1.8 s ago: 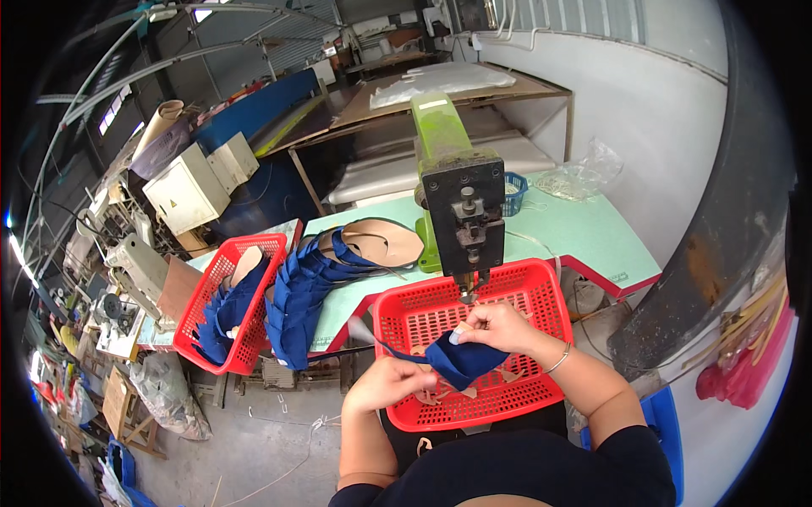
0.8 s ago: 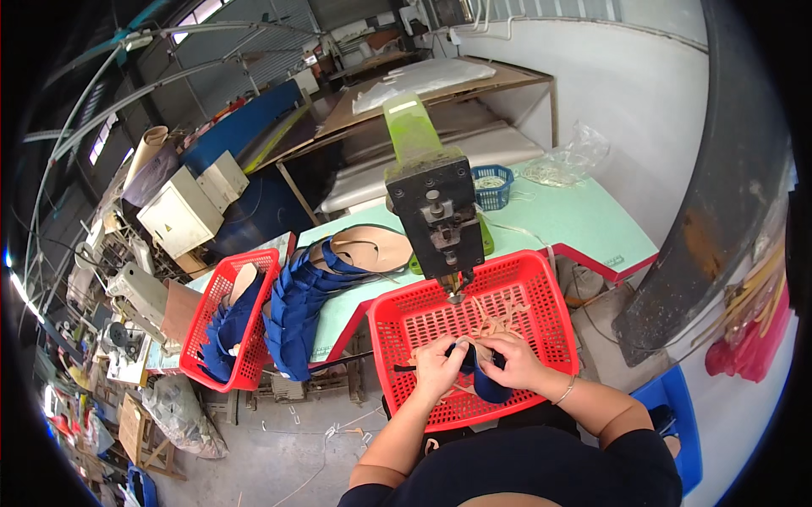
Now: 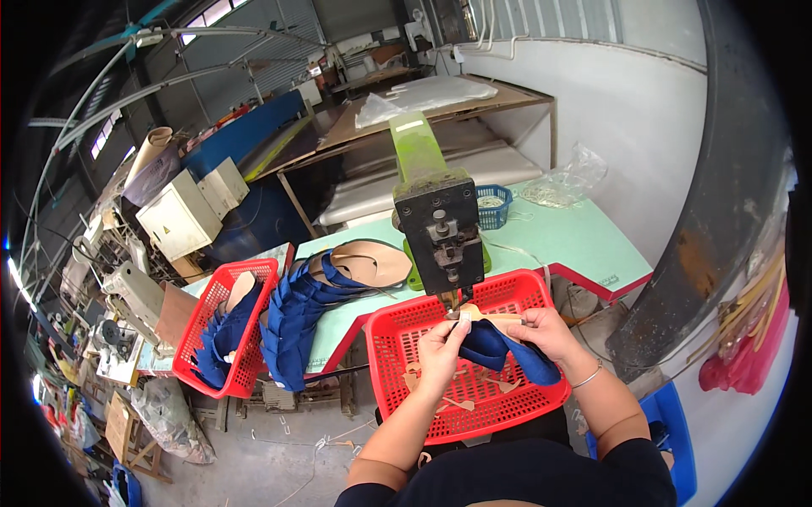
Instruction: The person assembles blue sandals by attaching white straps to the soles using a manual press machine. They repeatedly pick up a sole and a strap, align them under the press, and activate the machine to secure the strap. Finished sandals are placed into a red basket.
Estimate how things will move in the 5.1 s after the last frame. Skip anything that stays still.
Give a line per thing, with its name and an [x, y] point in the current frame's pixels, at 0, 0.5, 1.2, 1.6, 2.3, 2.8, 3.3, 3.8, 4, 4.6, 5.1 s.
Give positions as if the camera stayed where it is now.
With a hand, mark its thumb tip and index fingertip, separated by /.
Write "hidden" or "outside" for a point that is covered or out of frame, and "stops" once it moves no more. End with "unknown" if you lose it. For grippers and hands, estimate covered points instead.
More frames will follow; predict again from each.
blue sandal upper with tan lining: [497, 341] [498, 332] [493, 296] [488, 291] [477, 317] [464, 330] [436, 352] [451, 365] [452, 365] [414, 361] [336, 340]
left hand: [464, 323]/[469, 327] [458, 323]/[464, 325] [466, 325]/[473, 327] [468, 322]/[477, 321] [438, 300]/[442, 304] [423, 309]/[427, 311] [412, 362]/[402, 343] [413, 380]/[407, 381] [415, 380]/[407, 381] [380, 362]/[382, 360] [314, 360]/[304, 355]
right hand: [509, 329]/[515, 335] [503, 314]/[512, 320] [483, 277]/[492, 270] [470, 260]/[467, 254] [497, 298]/[493, 290] [483, 312]/[481, 308] [452, 343]/[459, 338] [466, 399]/[465, 400] [467, 398]/[466, 399] [446, 414]/[445, 395] [332, 329]/[330, 302]

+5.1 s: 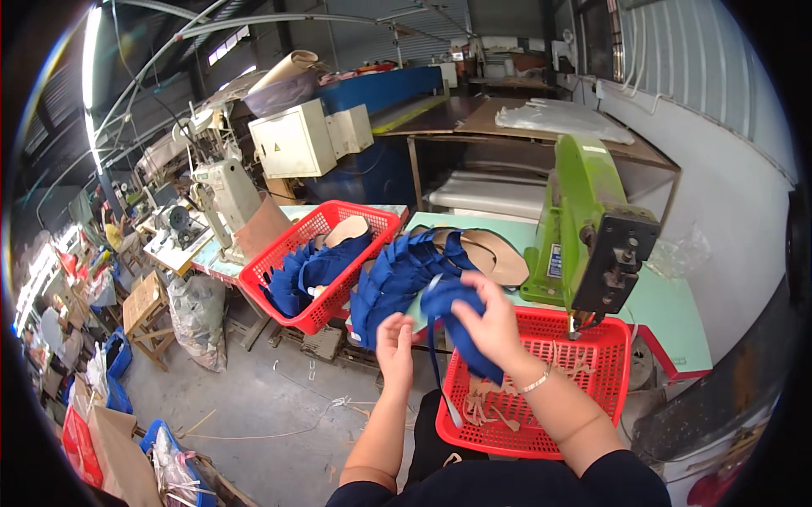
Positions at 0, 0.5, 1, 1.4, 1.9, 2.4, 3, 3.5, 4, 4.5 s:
blue sandal upper with tan lining: [457, 317] [524, 232] [493, 251] hidden hidden hidden hidden hidden hidden hidden
stack of blue sandal uppers: [406, 270] [417, 268] [421, 267] [411, 270] [449, 394] [509, 401] [510, 395] [518, 397] [517, 395] [527, 394]
long white strap: [638, 306] [638, 306] [638, 306] [638, 306] [638, 306] [638, 306] [646, 312] [630, 320] [676, 366] [669, 420]
left hand: [412, 327]/[401, 318] [394, 328]/[353, 294] [389, 332]/[362, 286] [394, 333]/[371, 283] [383, 378]/[403, 367] [488, 429]/[490, 396] [483, 409]/[483, 382] [494, 405]/[491, 383] [492, 398]/[485, 380] [503, 393]/[497, 379]
right hand: [459, 304]/[467, 278] [479, 230]/[485, 208] [458, 230]/[476, 220] [428, 286]/[424, 276] [470, 412]/[464, 403] [524, 403]/[517, 398] [624, 348]/[622, 349] [640, 357]/[635, 352] [726, 437]/[710, 457] unknown

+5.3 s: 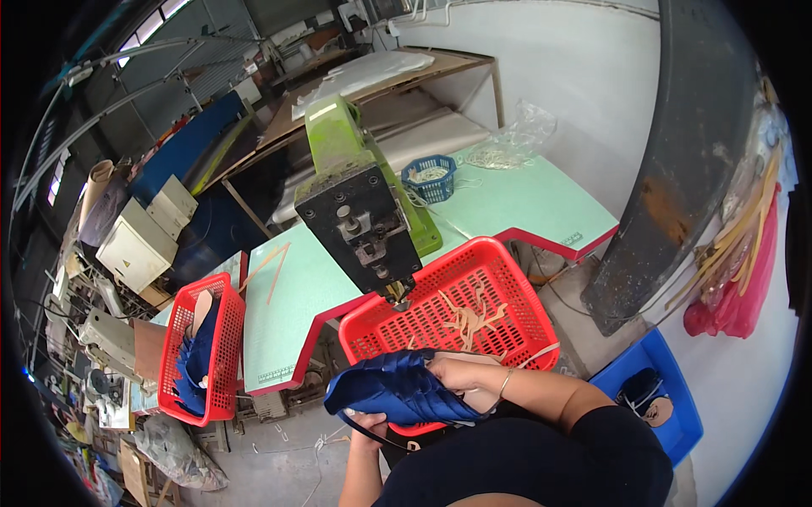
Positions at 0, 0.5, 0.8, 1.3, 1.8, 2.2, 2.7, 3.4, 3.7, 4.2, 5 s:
stack of blue sandal uppers: [403, 388] [412, 383] [409, 379] [377, 384] stops
long white strap: [538, 355] [459, 367] [459, 366] [513, 359] [523, 342] [478, 353] [315, 371] [372, 370] [374, 365] [381, 369] [383, 378]
left hand: [384, 418]/[375, 385] [407, 395]/[400, 375] [405, 389]/[403, 371] [349, 387]/[357, 377] [373, 393]/[375, 392] [337, 389]/[340, 388] [238, 355]/[244, 351] [381, 383]/[384, 376] [393, 378]/[394, 367] [349, 406]/[354, 407] [397, 373]/[404, 377]
right hand: [426, 390]/[421, 389] [418, 393]/[411, 392] [417, 393]/[412, 392] [493, 360]/[495, 363] [553, 326]/[555, 311] [509, 338]/[515, 328] [487, 342]/[485, 342] [399, 378]/[402, 376] [390, 372]/[385, 367] [421, 321]/[424, 316] [395, 375]/[389, 376]

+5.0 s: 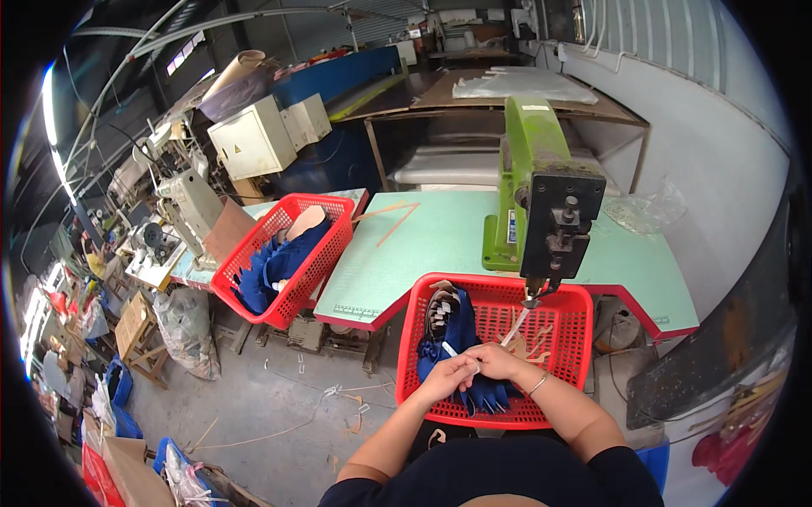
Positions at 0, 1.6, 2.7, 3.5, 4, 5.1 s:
stack of blue sandal uppers: [455, 343] [468, 366] [514, 368] [527, 347] [531, 343] [519, 345]
long white strap: [464, 361] [462, 368] [504, 392] [515, 370] [517, 366] [519, 378]
left hand: [473, 363]/[476, 370] [460, 325]/[449, 309] [529, 353]/[526, 334] [526, 318]/[524, 317] [532, 310]/[528, 314] [526, 351]/[520, 341]
right hand: [467, 364]/[460, 363] [472, 321]/[470, 312] [534, 363]/[527, 331] [543, 314]/[543, 310] [549, 308]/[548, 305] [538, 324]/[536, 315]

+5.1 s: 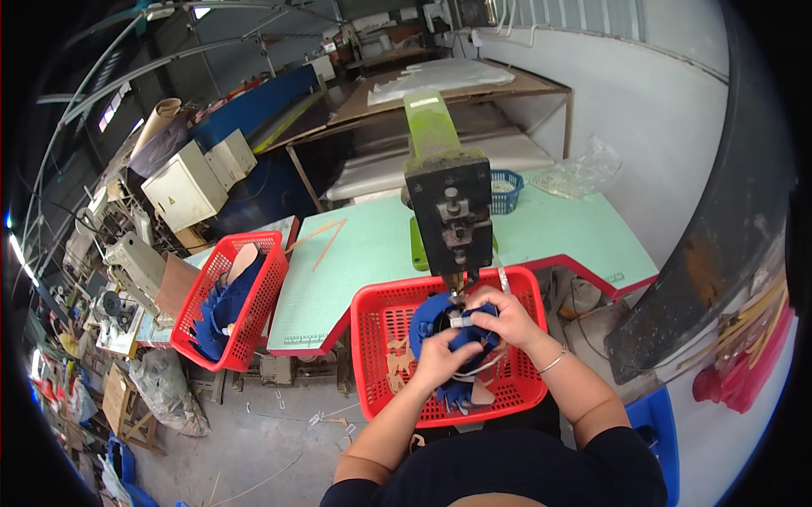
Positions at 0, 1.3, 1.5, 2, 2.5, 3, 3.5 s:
stack of blue sandal uppers: [454, 342] [428, 372] [428, 372] [412, 389] [526, 378] [532, 379] [508, 376]
long white strap: [472, 371] [451, 304] [427, 315] [407, 403] [517, 382] [524, 369] [501, 358]
left hand: [474, 343]/[466, 334] [434, 321]/[442, 327] [411, 324]/[421, 331] [363, 380]/[349, 370] [440, 374]/[433, 351] [519, 385]/[518, 362] [503, 364]/[495, 367]
right hand: [475, 315]/[473, 307] [479, 277]/[477, 276] [465, 269]/[463, 264] [443, 403]/[439, 365] [560, 375]/[553, 344] [544, 391]/[547, 374] [518, 365]/[521, 361]

